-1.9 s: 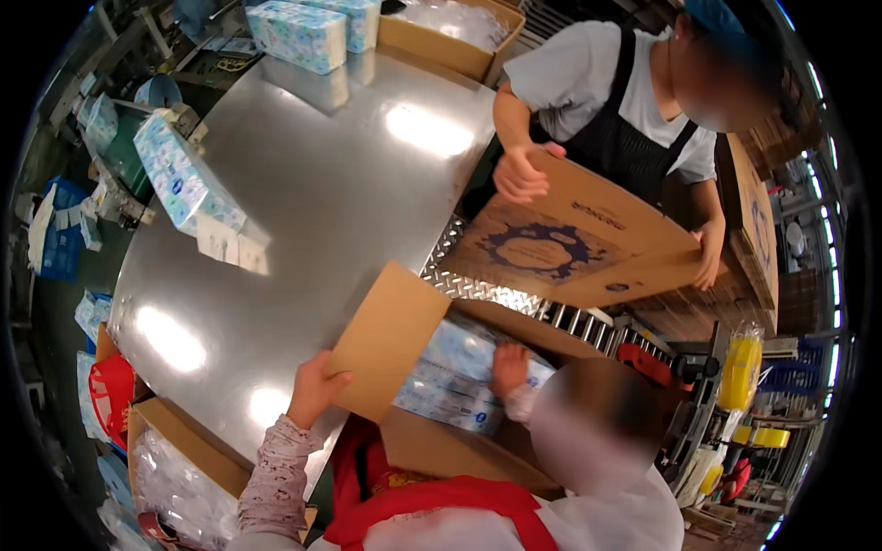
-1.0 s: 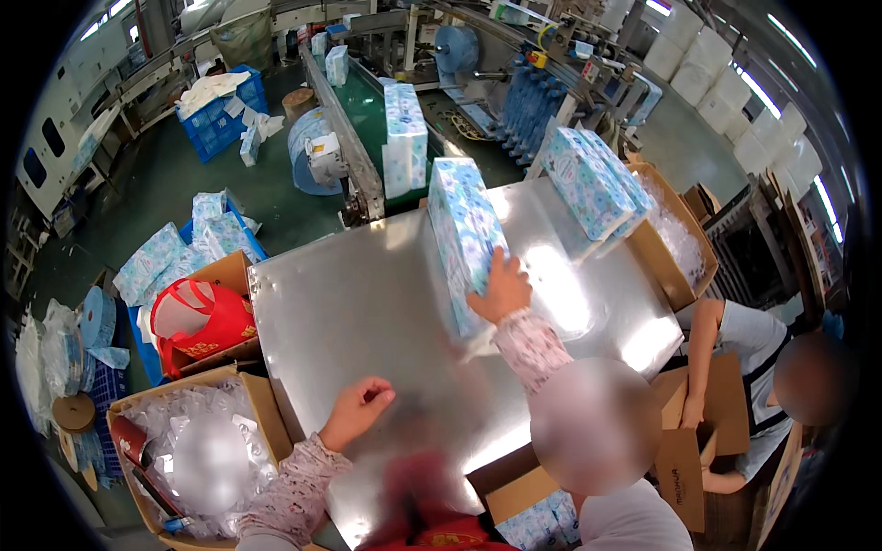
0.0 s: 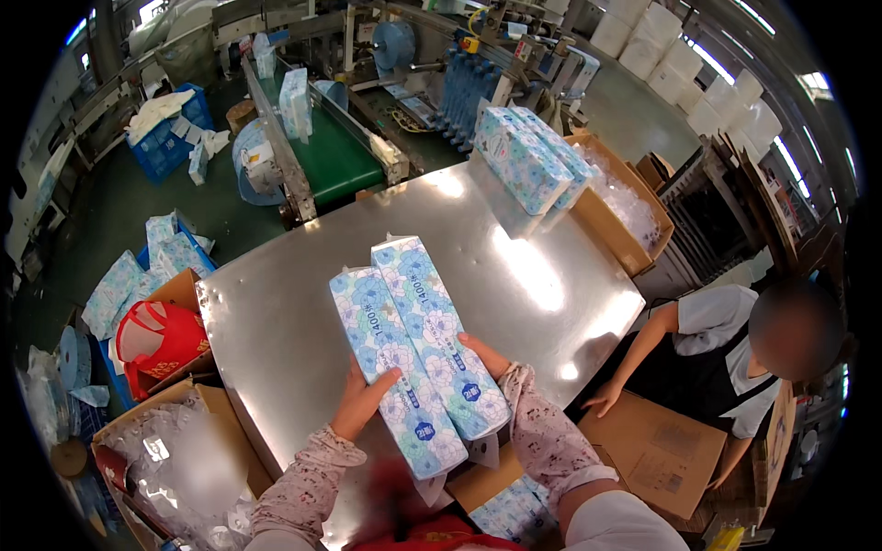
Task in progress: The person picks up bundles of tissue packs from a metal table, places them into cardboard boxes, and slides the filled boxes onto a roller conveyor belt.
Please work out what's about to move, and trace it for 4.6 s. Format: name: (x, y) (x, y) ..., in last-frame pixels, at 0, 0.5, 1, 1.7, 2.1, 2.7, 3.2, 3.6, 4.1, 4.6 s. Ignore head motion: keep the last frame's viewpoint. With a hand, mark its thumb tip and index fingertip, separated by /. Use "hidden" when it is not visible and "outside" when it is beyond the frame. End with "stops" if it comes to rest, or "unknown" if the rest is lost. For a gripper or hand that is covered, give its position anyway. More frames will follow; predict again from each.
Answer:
blue floral tissue pack: (441, 335) (711, 476) (532, 505) (545, 520) stops
blue floral tissue pack: (395, 372) (556, 427) (517, 538) stops
blue floral tissue pack: (295, 103) (295, 103) (295, 103) (443, 331) (542, 388) (634, 532) (627, 544) outside outside outside
clear plastic handle strip: hidden hidden hidden hidden (383, 223) (429, 435) (489, 443) (497, 471) (514, 492) (514, 500)
left hand: (394, 378)/(373, 352) (560, 533)/(560, 482) (507, 543)/(507, 518) (496, 430)/(490, 426) (473, 462)/(471, 450) (574, 472)/(571, 460) (563, 507)/(572, 502) (578, 529)/(578, 527) (595, 540)/(591, 537) (573, 546)/(568, 544)
right hand: (458, 342)/(438, 350) (655, 519)/(667, 457) (530, 522)/(528, 499) (499, 429)/(537, 375) (555, 439)/(585, 370) (600, 540)/(631, 504) (563, 541)/(594, 507) outside outside/(603, 543) (586, 548)/(588, 546)

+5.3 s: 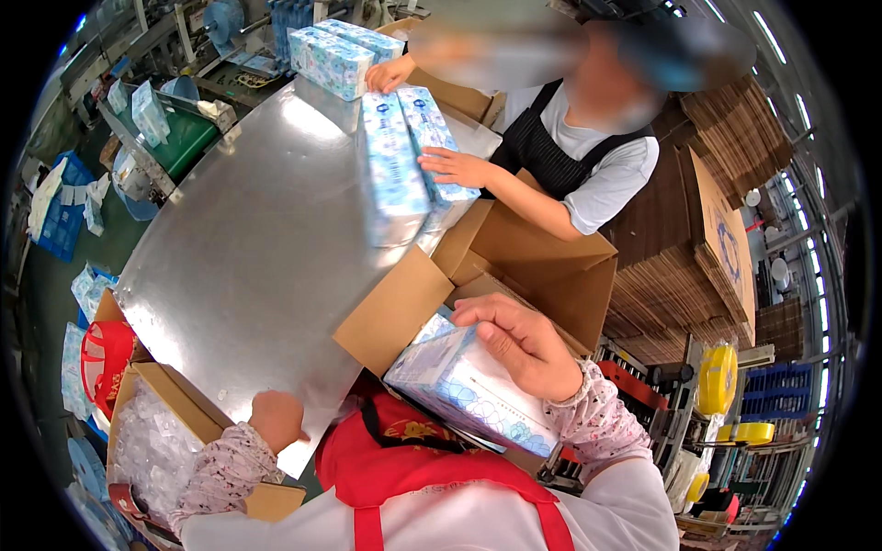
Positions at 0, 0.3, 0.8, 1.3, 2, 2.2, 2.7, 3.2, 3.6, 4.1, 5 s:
cardboard box: (462, 358) (462, 358) (462, 358) (462, 358) (483, 384) (496, 371) (510, 385) (617, 411) (623, 417) (623, 417) hidden
blue floral tissue pack: (471, 388) (483, 389) (503, 359) (510, 346) (514, 351) (514, 351) hidden hidden hidden hidden hidden
clear plastic handle strip: (350, 359) (333, 361) (333, 361) (333, 361) (333, 361) hidden hidden hidden hidden hidden hidden
left hand: (307, 439)/(289, 423) (463, 437)/(458, 333) (461, 385)/(466, 297) (428, 340)/(422, 313) (405, 438)/(424, 403) (437, 378)/(465, 332) (442, 359)/(433, 339) (571, 396)/(556, 380) (544, 405)/(544, 393) (413, 434)/(409, 417) (465, 377)/(466, 366)
right hand: (479, 333)/(464, 322) (509, 300)/(489, 286) (582, 351)/(558, 332) (511, 374)/(533, 330) (488, 395)/(509, 382) (529, 356)/(532, 356) (539, 397)/(553, 396) (603, 412)/(619, 412) (564, 423)/(576, 414) (525, 402)/(526, 396) outside

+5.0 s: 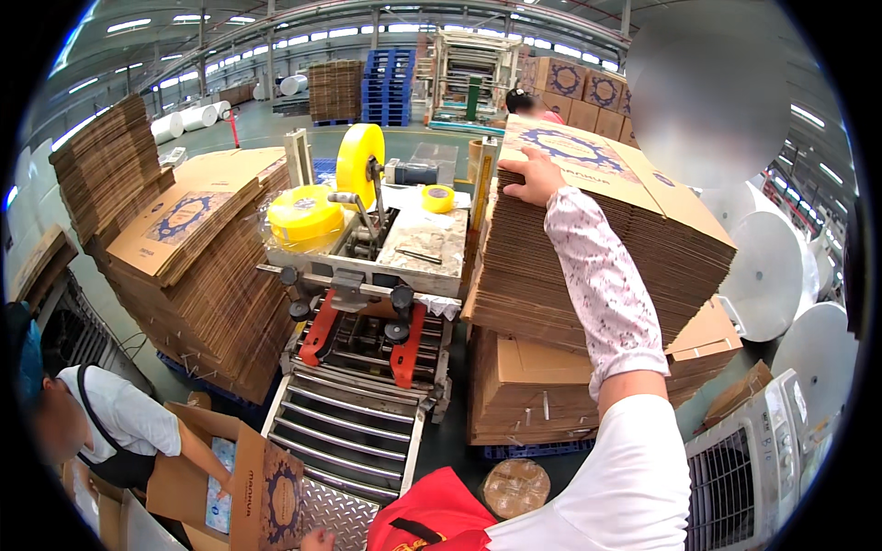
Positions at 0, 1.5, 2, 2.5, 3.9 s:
cardboard box: (606, 172) (288, 545) outside (312, 544) (329, 532)
left hand: (332, 535)/(324, 531) outside outside outside outside
right hand: (509, 191)/(503, 161) (286, 435)/(274, 419) (373, 543)/(341, 525) (293, 485)/(288, 453) (386, 438)/(386, 447)

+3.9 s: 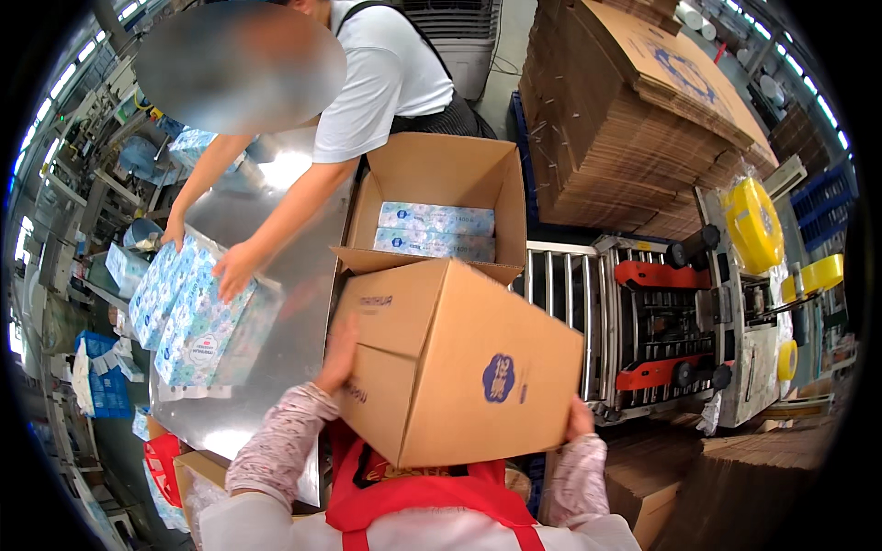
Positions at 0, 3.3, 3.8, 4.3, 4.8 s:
cardboard box: (455, 361) hidden hidden (327, 374) (327, 374)
left hand: (351, 328)/(351, 314) outside outside (210, 473)/(196, 472) (205, 432)/(197, 427)

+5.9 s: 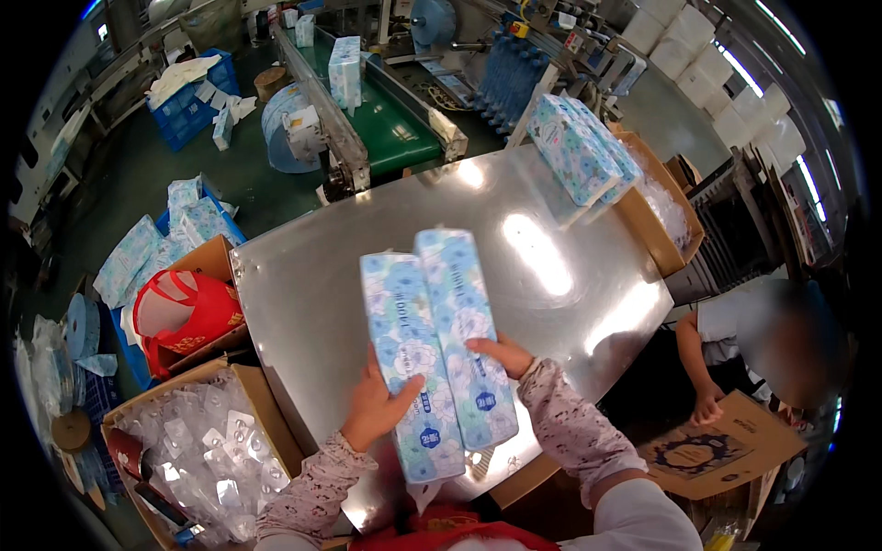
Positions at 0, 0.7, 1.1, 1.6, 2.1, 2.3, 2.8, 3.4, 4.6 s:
blue floral tissue pack: (466, 337) (425, 387) (430, 387) (424, 394) (594, 481) (531, 545) (520, 516) (501, 497) hidden
blue floral tissue pack: (411, 365) (348, 411) (348, 405) (423, 449) (566, 536) outside (538, 546) (515, 525) hidden
blue floral tissue pack: (346, 73) (400, 119) (445, 230) (481, 368) (719, 501) (573, 528) (553, 499) (529, 480) hidden
blue floral tissue pack: hidden (298, 48) (298, 48) (298, 48) (298, 48) (298, 48) (298, 48) (298, 48) (367, 219)
blue floral tissue pack: hidden hidden hidden (328, 52) (328, 52) (328, 52) (328, 52) (328, 52) (390, 190)
left hand: (415, 386)/(384, 348) (365, 424)/(347, 398) (370, 423)/(353, 392) (358, 423)/(369, 408) (464, 539)/(485, 501) (475, 547)/(497, 498) (471, 508)/(528, 492) (475, 475)/(480, 468) (248, 434)/(241, 428)
right hand: (470, 342)/(463, 328) (393, 173)/(425, 128) (477, 294)/(503, 232) (491, 359)/(464, 356) (683, 541)/(695, 480) (583, 542)/(584, 504) (495, 550)/(542, 519) (463, 521)/(485, 495) (394, 226)/(401, 196)

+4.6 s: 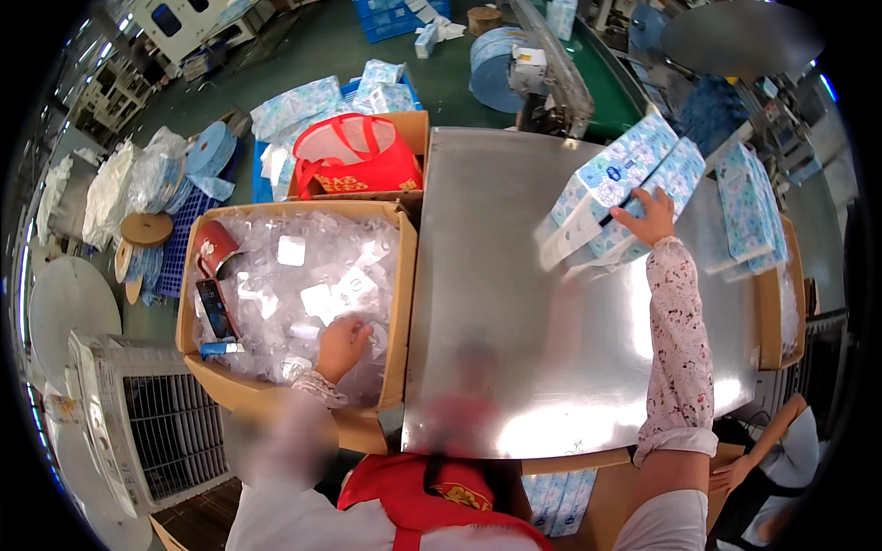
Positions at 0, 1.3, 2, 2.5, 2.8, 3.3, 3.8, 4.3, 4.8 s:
cardboard box: (593, 496) (593, 496) (593, 496) (593, 496) (593, 496) (593, 496) (593, 496) (563, 528) outside
blue floral tissue pack: (560, 17) (560, 17) (622, 197) (606, 280) (593, 306) (619, 378) outside outside outside
blue floral tissue pack: hidden (707, 183) (608, 149) (554, 306) (538, 356) (565, 410) outside outside outside
left hand: (368, 328)/(361, 319) (586, 541)/(591, 527) (571, 146)/(550, 140) (541, 408)/(543, 393) (455, 229)/(459, 224) (515, 231)/(518, 243) (601, 493)/(603, 491) (583, 403)/(580, 387) (553, 505)/(595, 507)
right hand: (623, 217)/(638, 196) (487, 527)/(520, 511) (603, 403)/(617, 384) (629, 362)/(625, 340) (627, 426)/(636, 412) (609, 441)/(620, 420) outside outside outside

